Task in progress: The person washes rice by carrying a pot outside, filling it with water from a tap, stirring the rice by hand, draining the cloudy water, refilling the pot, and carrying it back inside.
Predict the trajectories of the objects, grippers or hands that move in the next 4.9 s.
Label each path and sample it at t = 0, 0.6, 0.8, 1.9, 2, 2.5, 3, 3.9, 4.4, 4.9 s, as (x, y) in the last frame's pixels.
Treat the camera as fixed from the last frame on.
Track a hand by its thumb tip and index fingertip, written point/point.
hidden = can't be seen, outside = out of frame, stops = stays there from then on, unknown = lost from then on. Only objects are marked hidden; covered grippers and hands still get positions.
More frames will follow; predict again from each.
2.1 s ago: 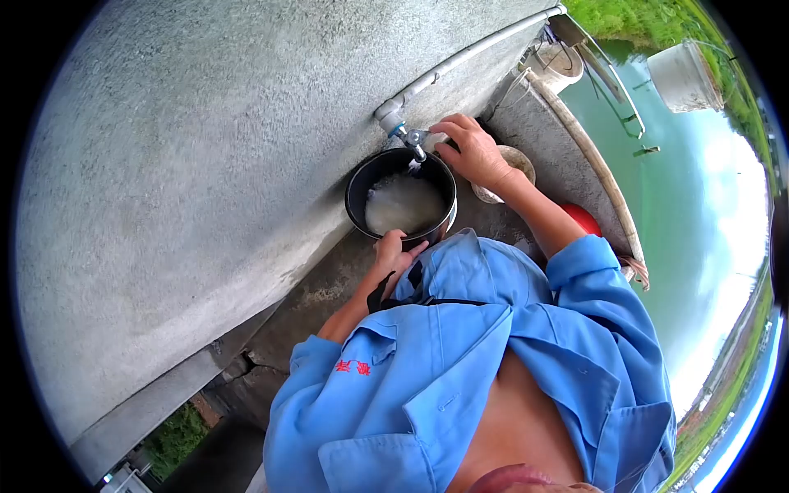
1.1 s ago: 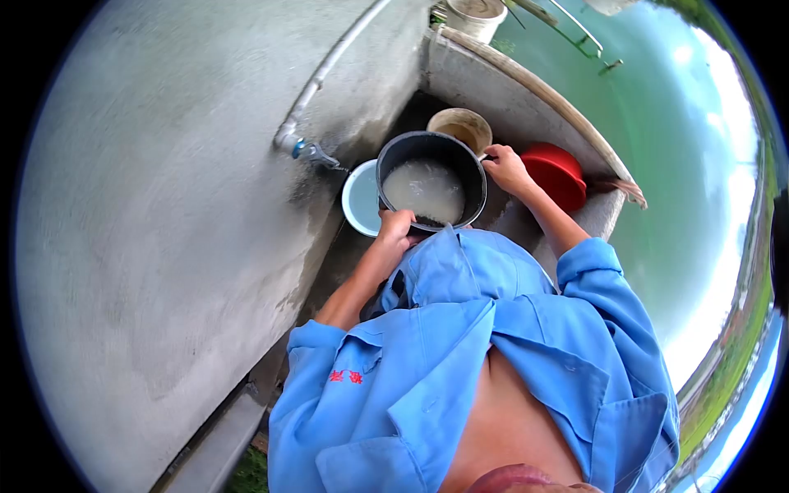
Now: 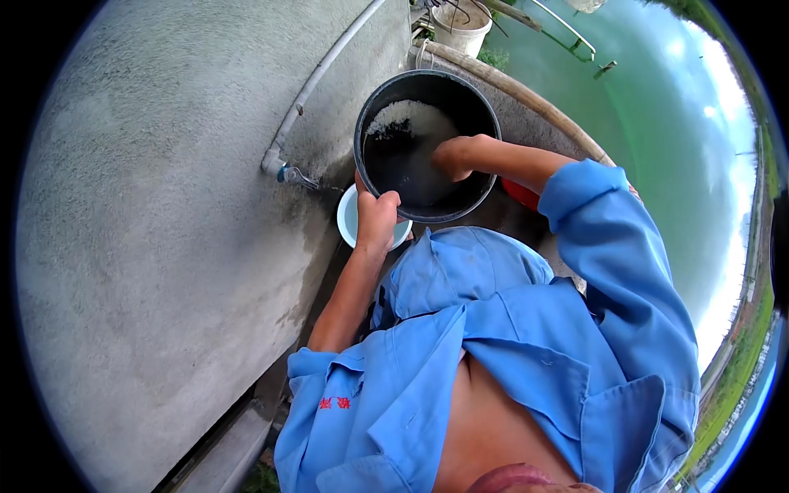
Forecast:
black and copper rice cooker pot: (427, 145) (450, 152) (454, 154) (513, 173) (514, 170) (516, 188) (514, 174) (520, 188) (502, 176) (497, 174)
left hand: (395, 197)/(373, 162) (407, 192)/(399, 172) (406, 196)/(409, 175) (442, 176)/(449, 159) (437, 175)/(453, 160) (458, 157)/(472, 150) (448, 150)/(459, 124) (485, 155)/(488, 144) (431, 161)/(433, 150) (429, 151)/(430, 141)
right hand: (463, 172)/(456, 165) (498, 182)/(499, 179) (482, 193)/(477, 189) (557, 220)/(564, 220) (563, 217)/(571, 214) (545, 231)/(548, 233) (544, 233)/(555, 226) (525, 230)/(527, 224) (546, 211)/(553, 215) (545, 200)/(549, 207)

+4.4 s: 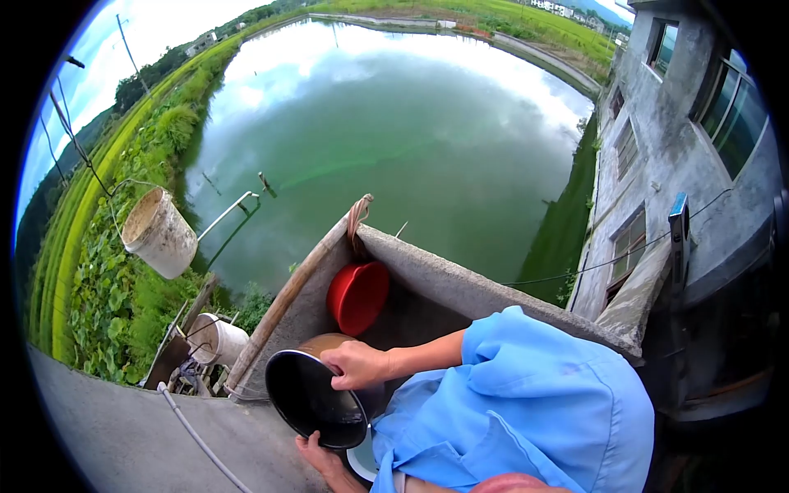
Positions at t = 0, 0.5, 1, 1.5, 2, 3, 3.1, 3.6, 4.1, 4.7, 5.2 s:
black and copper rice cooker pot: (319, 394) (321, 393) (321, 385) (307, 402) (327, 398) (340, 376) (344, 376) (341, 385) (312, 382) (280, 372) (280, 383)
left hand: (316, 434)/(307, 432) (308, 434)/(301, 431) (289, 422)/(282, 425) (295, 441)/(287, 440) (304, 431)/(300, 436) (339, 411)/(334, 417) (345, 409)/(341, 417) (344, 418)/(340, 423) (338, 411)/(332, 410) (256, 406)/(252, 412) (288, 434)/(287, 440)
right hand: (335, 379)/(340, 371) (334, 364)/(341, 360) (362, 368)/(360, 364) (343, 380)/(347, 370) (361, 361)/(363, 355) (347, 334)/(347, 330) (346, 334)/(344, 332) (343, 347)/(334, 340) (310, 351)/(293, 343) (320, 341)/(318, 336) (292, 338)/(286, 329)

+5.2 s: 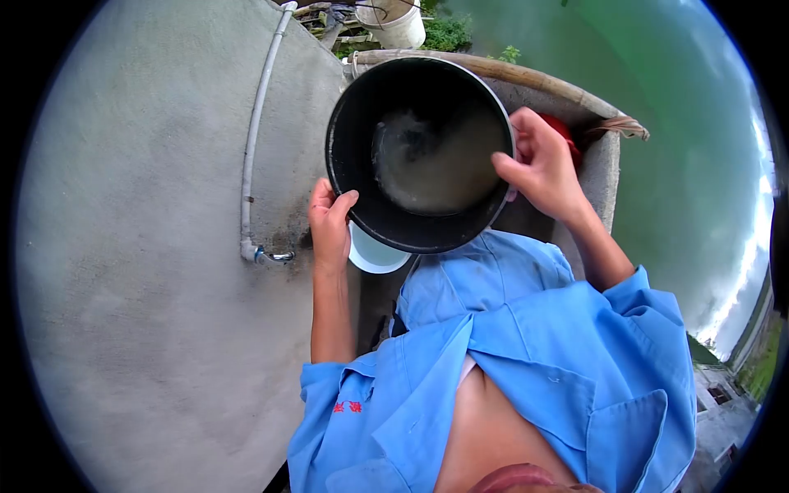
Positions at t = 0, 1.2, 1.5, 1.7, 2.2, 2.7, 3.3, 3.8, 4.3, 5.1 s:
black and copper rice cooker pot: (420, 154) (441, 153) (446, 156) (441, 156) (436, 155) (430, 144) (430, 134) (422, 127) (420, 132) (428, 141)
left hand: (353, 188)/(343, 193) (383, 172)/(375, 177) (388, 172)/(376, 178) (388, 168)/(377, 172) (393, 169)/(382, 170) (392, 158)/(383, 163) (387, 147)/(397, 150) (383, 146)/(389, 148) (383, 151)/(388, 152) (380, 153)/(386, 163)
right hand: (501, 154)/(509, 139) (508, 152)/(512, 145) (508, 167)/(512, 160) (503, 164)/(508, 157) (489, 152)/(493, 129) (474, 133)/(478, 113) (470, 106)/(473, 92) (459, 88)/(458, 78) (453, 89)/(454, 83) (483, 129)/(479, 119)

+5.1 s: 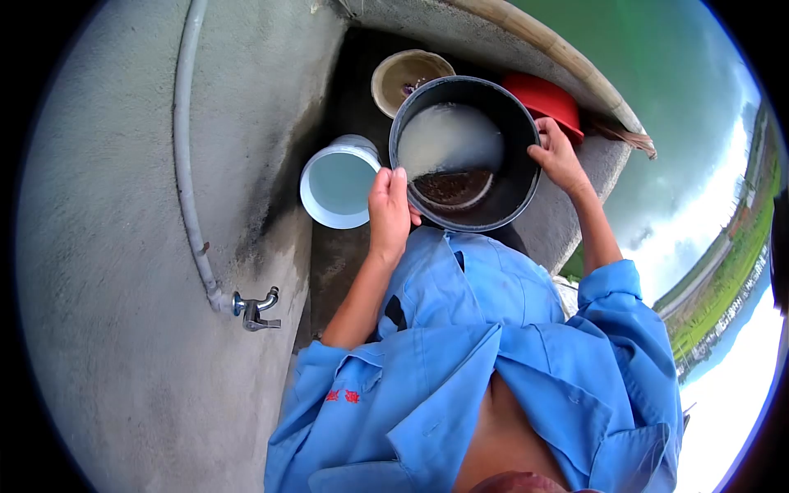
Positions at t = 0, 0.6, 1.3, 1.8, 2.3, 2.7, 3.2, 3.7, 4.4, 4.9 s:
black and copper rice cooker pot: (465, 154) (487, 155) (494, 134) (500, 153) (491, 141) (475, 133) (466, 132) (467, 133) (486, 131) (488, 130)
left hand: (398, 168)/(406, 184) (443, 198)/(434, 200) (436, 186)/(427, 193) (449, 192)/(441, 192) (440, 170)/(427, 169) (423, 152)/(412, 154) (412, 145)/(402, 147) (428, 174)/(421, 173) (416, 180)/(407, 180) (412, 160)/(404, 167)
right hand: (531, 149)/(529, 130) (555, 142)/(562, 121) (567, 130)/(570, 112) (568, 134)/(563, 103) (548, 104)/(528, 79) (522, 86)/(503, 70) (515, 90)/(495, 77) (524, 115)/(518, 96) (563, 147)/(575, 133) (560, 139)/(564, 126)

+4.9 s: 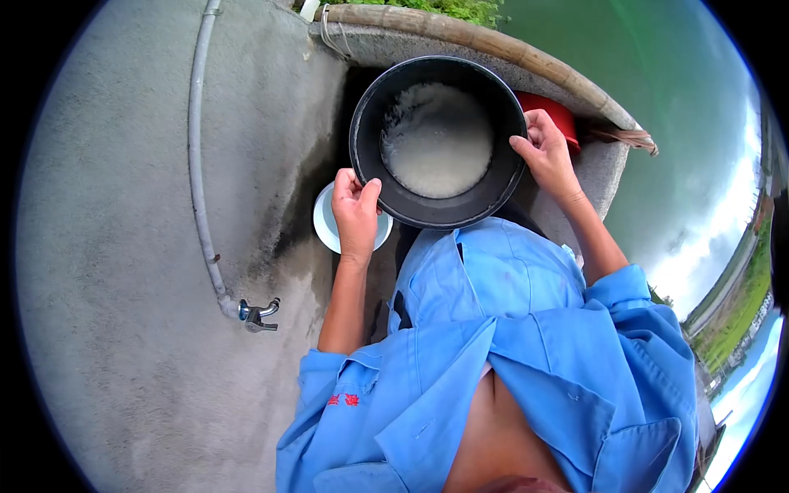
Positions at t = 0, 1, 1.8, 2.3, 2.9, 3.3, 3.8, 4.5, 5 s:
black and copper rice cooker pot: (439, 142) (435, 156) (432, 167) (431, 165) (433, 166) (432, 156) (436, 167) (440, 386) (433, 440)
left hand: (375, 178)/(368, 184) (381, 171)/(370, 175) (378, 163)/(371, 170) (378, 159)/(372, 165) (383, 152)/(377, 159) (392, 196)/(387, 195) (408, 239)/(397, 244) (420, 418)/(406, 421) (422, 450)/(411, 451)
right hand: (515, 139)/(517, 125) (494, 124)/(482, 103) (481, 131)/(468, 119) (481, 135)/(468, 123) (481, 141)/(469, 131) (484, 135)/(477, 111) (504, 134)/(506, 126) (541, 340)/(552, 341) (516, 409)/(521, 419)

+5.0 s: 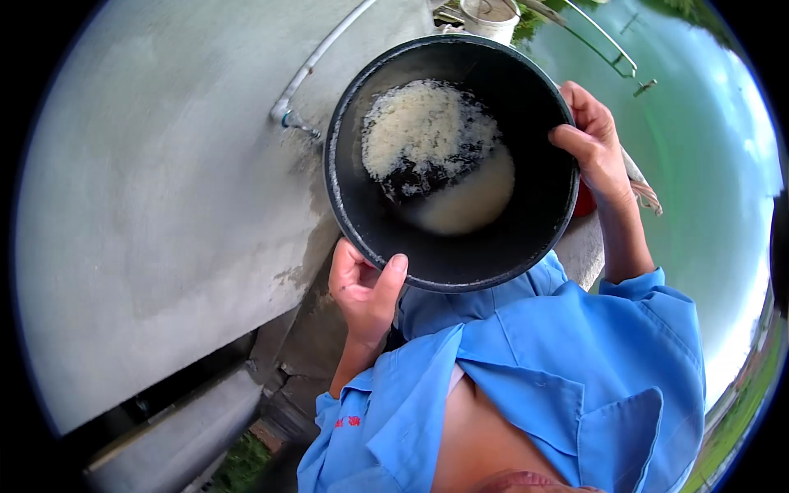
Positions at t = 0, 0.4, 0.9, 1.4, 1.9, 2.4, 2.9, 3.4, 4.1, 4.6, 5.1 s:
black and copper rice cooker pot: (451, 163) (424, 198) (382, 216) (358, 232) (352, 180) (355, 146) (360, 142) (353, 162) (351, 170) (351, 179) (408, 155)
left hand: (400, 258)/(382, 253) (390, 252)/(383, 244) (393, 281)/(389, 266) (382, 280)/(384, 268) (369, 209)/(378, 205) (354, 180)/(363, 180) (353, 176)/(359, 175) (349, 195)/(340, 193) (346, 201)/(351, 199) (347, 205)/(350, 202) (393, 188)/(395, 184)
right hand: (554, 133)/(562, 123) (494, 167)/(498, 158) (428, 161)/(420, 152) (346, 129)/(349, 131) (310, 130)/(310, 117) (316, 112)/(296, 116) (311, 120)/(296, 114) (306, 124)/(301, 112) (303, 126)/(301, 111) (298, 127)/(295, 125) (438, 124)/(436, 121)

